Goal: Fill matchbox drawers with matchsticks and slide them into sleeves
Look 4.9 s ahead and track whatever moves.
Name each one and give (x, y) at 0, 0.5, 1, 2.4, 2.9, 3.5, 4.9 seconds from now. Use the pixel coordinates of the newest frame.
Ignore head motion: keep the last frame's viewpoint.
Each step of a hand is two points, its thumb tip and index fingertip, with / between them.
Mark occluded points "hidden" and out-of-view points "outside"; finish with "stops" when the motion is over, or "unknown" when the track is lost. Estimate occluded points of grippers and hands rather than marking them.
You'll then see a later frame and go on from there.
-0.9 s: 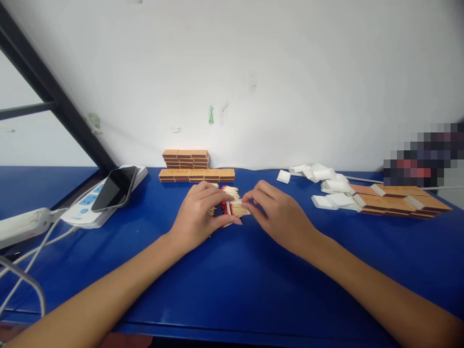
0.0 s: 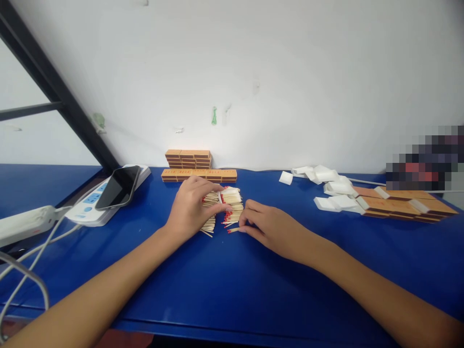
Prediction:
white matchbox drawer: (231, 197) (231, 198) (231, 198) (231, 199) (242, 211) (232, 199) (239, 207)
small bunch of matchsticks: (235, 230) (236, 231) (236, 230) (233, 230) (242, 206) hidden hidden
red-tipped matchstick: hidden hidden hidden hidden (235, 233) (235, 233) (240, 203)
left hand: (237, 203)/(224, 191) (237, 208)/(225, 191) (234, 208)/(225, 191) (236, 208)/(226, 193) (244, 226)/(238, 202) (238, 208)/(225, 193) (239, 221)/(234, 200)
right hand: (242, 226)/(243, 230) (244, 229)/(245, 234) (245, 225)/(247, 230) (241, 226)/(243, 232) (249, 205)/(247, 209) (245, 224)/(238, 226) (251, 203)/(250, 206)

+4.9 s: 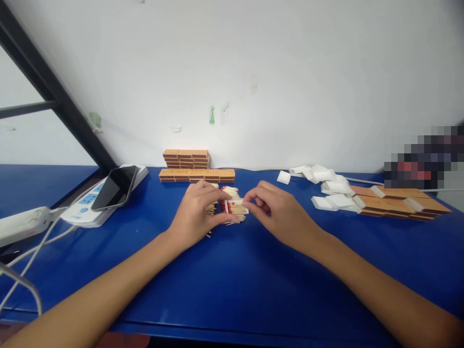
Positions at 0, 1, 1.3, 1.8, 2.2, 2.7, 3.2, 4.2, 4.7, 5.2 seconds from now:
white matchbox drawer: (236, 207) (229, 200) (229, 200) (229, 201) (236, 208) (229, 199) stops
small bunch of matchsticks: hidden (231, 229) (233, 231) (235, 216) (236, 205) hidden hidden hidden hidden hidden
left hand: (236, 220)/(231, 199) (235, 209)/(223, 193) (235, 209)/(224, 193) (232, 213)/(224, 196) (239, 221)/(231, 201) (234, 209)/(223, 194) (231, 210)/(223, 194) (229, 207)/(222, 192) (227, 211)/(223, 193) (233, 208)/(223, 193)
right hand: (248, 203)/(247, 206) (241, 227)/(242, 231) (238, 230)/(238, 232) (244, 216)/(245, 222) (246, 207)/(246, 211) (242, 224)/(242, 229) (244, 225)/(246, 230) (242, 222)/(239, 226) (236, 224)/(233, 227) (236, 223)/(232, 226)

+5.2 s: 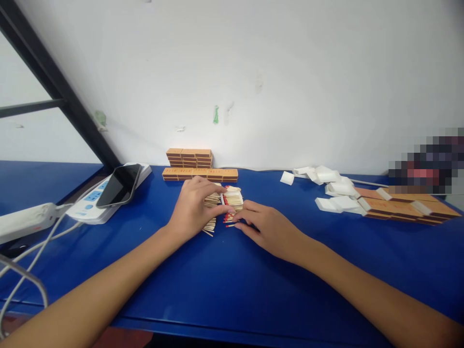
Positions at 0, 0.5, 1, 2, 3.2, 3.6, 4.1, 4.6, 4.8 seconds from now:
white matchbox drawer: (233, 198) (233, 200) (238, 206) (240, 209) (231, 197) (231, 196) (231, 197) (230, 197) (233, 201)
small bunch of matchsticks: (232, 223) (238, 210) (239, 204) hidden hidden hidden hidden hidden hidden
small bunch of matchsticks: hidden hidden hidden hidden (234, 225) (235, 227) (235, 225) (237, 229) (241, 207)
left hand: (236, 207)/(227, 193) (229, 212)/(226, 194) (239, 220)/(233, 199) (237, 224)/(235, 202) (228, 209)/(225, 191) (229, 209)/(225, 191) (229, 208)/(224, 192) (228, 209)/(224, 192) (231, 215)/(228, 196)
right hand: (239, 222)/(234, 226) (247, 211)/(247, 215) (248, 206)/(248, 208) (250, 205)/(250, 209) (245, 222)/(243, 225) (244, 223)/(244, 228) (246, 224)/(250, 229) (247, 222)/(250, 228) (251, 207)/(253, 212)

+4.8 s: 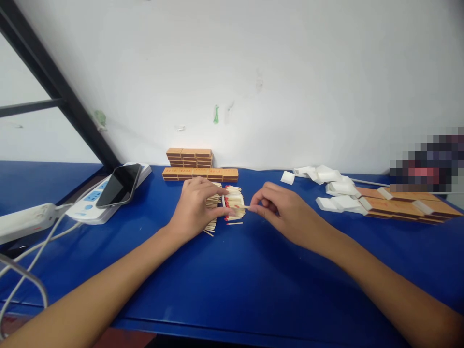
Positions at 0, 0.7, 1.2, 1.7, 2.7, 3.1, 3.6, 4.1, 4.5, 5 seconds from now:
white matchbox drawer: (233, 201) (232, 197) (231, 198) (232, 197) (240, 207) (232, 196) (231, 196) (232, 197) (243, 209) (242, 210)
small bunch of matchsticks: hidden (233, 223) (233, 223) (233, 223) (240, 203) hidden hidden hidden hidden hidden
small bunch of matchsticks: hidden hidden hidden hidden hidden hidden (232, 223) (240, 208) (242, 205) hidden
left hand: (232, 215)/(228, 196) (233, 206)/(225, 192) (229, 209)/(226, 192) (231, 208)/(226, 192) (239, 223)/(236, 201) (231, 208)/(226, 192) (230, 207)/(225, 191) (229, 208)/(225, 192) (240, 224)/(237, 202) (241, 224)/(238, 203)
right hand: (252, 207)/(254, 212) (241, 223)/(237, 225) (240, 223)/(234, 222) (240, 224)/(237, 226) (248, 204)/(246, 207) (247, 208)/(245, 211) (241, 221)/(240, 225) (250, 207)/(250, 212) (249, 204)/(247, 207) (248, 205)/(245, 207)

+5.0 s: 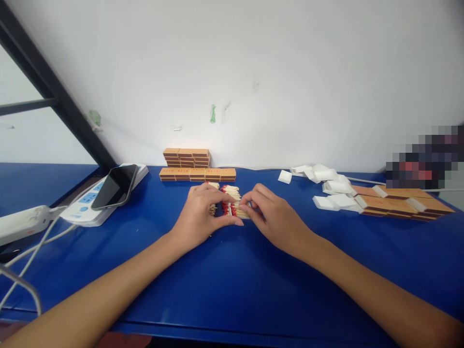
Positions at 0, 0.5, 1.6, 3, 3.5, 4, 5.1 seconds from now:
white matchbox drawer: (240, 210) (240, 211) (227, 192) (238, 207) (228, 194) (228, 194) (236, 203)
small bunch of matchsticks: hidden hidden hidden hidden (233, 218) (231, 220) (238, 200)
left hand: (239, 224)/(236, 203) (239, 226)/(236, 205) (224, 203)/(220, 181) (236, 220)/(234, 191) (227, 204)/(221, 184) (226, 205)/(222, 185) (233, 218)/(231, 191)
right hand: (246, 205)/(243, 207) (246, 206)/(245, 210) (243, 217)/(239, 221) (249, 202)/(247, 204) (244, 218)/(240, 222) (243, 218)/(240, 222) (249, 202)/(248, 205)

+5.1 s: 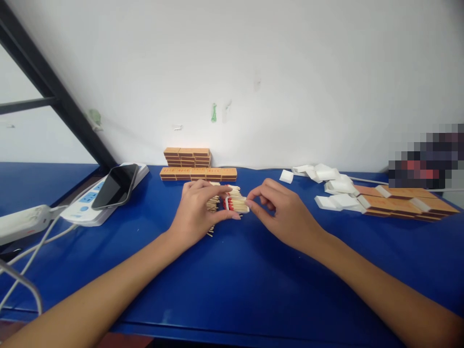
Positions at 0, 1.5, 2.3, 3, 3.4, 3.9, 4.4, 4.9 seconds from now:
white matchbox drawer: (237, 203) (229, 197) (234, 203) (241, 212) (243, 214) (243, 215) (243, 214) (239, 211)
small bunch of matchsticks: hidden (237, 223) (244, 214) (241, 208) hidden hidden hidden hidden
left hand: (235, 218)/(232, 191) (227, 207)/(222, 187) (230, 216)/(229, 191) (238, 227)/(238, 197) (239, 229)/(239, 198) (239, 230)/(240, 199) (240, 231)/(240, 199) (239, 224)/(236, 205)
right hand: (250, 202)/(250, 205) (246, 223)/(246, 227) (249, 212)/(251, 220) (246, 209)/(247, 213) (244, 214)/(245, 213) (243, 217)/(244, 216) (244, 216)/(246, 215) (230, 159)/(234, 167)

